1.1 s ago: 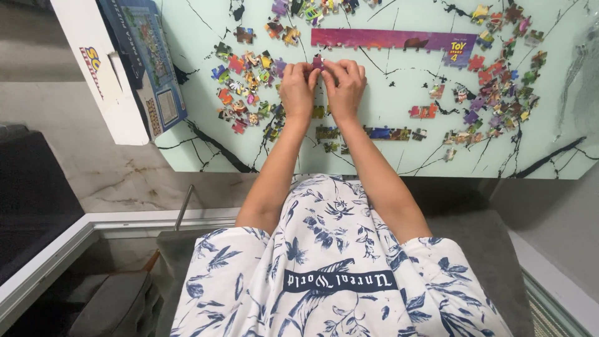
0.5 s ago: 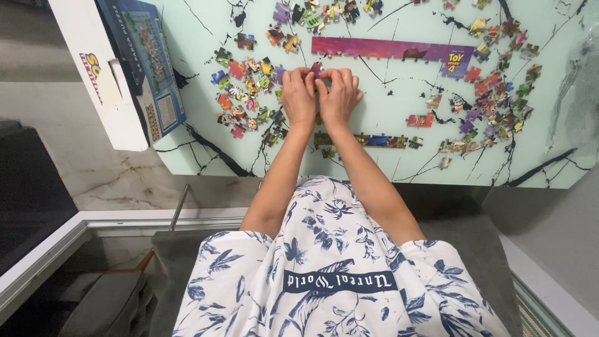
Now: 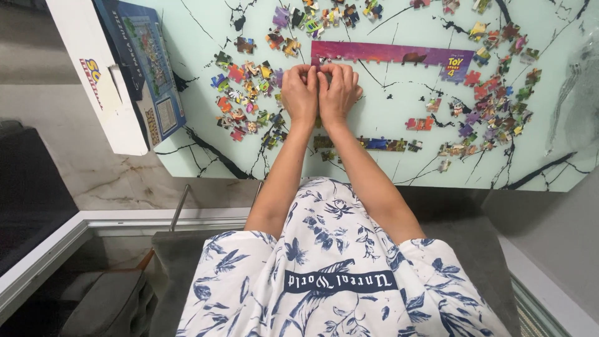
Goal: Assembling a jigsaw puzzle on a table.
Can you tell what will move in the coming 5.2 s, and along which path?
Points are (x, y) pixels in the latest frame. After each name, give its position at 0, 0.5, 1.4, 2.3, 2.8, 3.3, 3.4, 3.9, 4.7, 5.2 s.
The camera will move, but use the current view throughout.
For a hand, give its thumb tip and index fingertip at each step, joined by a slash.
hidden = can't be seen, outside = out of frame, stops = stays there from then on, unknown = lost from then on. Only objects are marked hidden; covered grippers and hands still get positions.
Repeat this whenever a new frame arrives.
purple puzzle piece: (315, 70) (316, 71) (323, 76) (323, 76) (323, 76) (311, 93) (311, 103) (310, 107) (306, 114) (306, 114)
orange and yellow joined puzzle pieces: hidden hidden (336, 105) (340, 101) (332, 98) (329, 83) (325, 80) (327, 81) (319, 87) (319, 87)
left hand: (312, 67)/(308, 70) (312, 69)/(307, 74) (306, 112)/(302, 109) (311, 112)/(309, 103) (317, 95)/(312, 90) (315, 99)/(302, 97) (316, 106)/(304, 105) (315, 115)/(305, 110) (348, 181)/(358, 155) (363, 177)/(371, 149)
right hand: (320, 73)/(325, 71) (319, 75)/(324, 70) (351, 126)/(354, 124) (329, 107)/(350, 97) (325, 104)/(342, 95) (322, 90)/(339, 84) (319, 85)/(335, 81) (330, 90)/(343, 89) (369, 168)/(380, 141) (394, 156)/(411, 127)

